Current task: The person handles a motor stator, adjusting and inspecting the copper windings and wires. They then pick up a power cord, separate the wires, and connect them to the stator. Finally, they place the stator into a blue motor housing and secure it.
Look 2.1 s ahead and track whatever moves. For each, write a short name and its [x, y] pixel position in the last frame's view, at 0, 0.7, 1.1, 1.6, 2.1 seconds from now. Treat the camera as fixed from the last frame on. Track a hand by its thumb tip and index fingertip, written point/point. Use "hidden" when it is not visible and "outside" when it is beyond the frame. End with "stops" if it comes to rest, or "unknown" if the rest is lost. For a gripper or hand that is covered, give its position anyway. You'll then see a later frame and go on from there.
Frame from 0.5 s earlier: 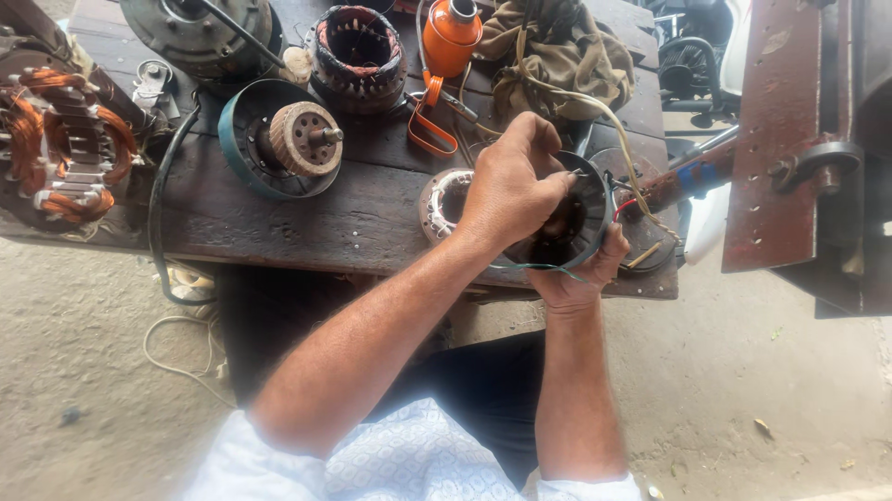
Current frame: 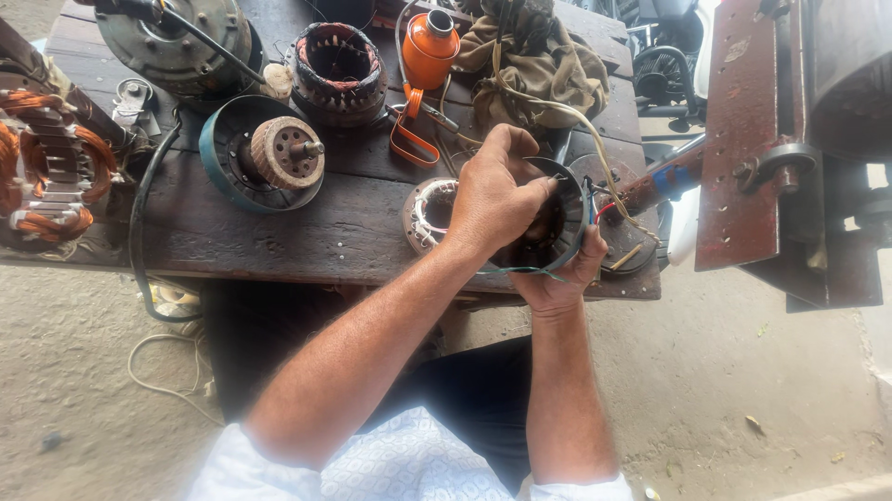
left hand: [551, 181]/[534, 147] [552, 187]/[539, 135] [550, 187]/[535, 123] [545, 183]/[546, 130] [542, 179]/[526, 134]
right hand: [597, 226]/[552, 200] [596, 232]/[551, 207] [594, 229]/[551, 202] [586, 232]/[537, 208] [573, 233]/[529, 199]

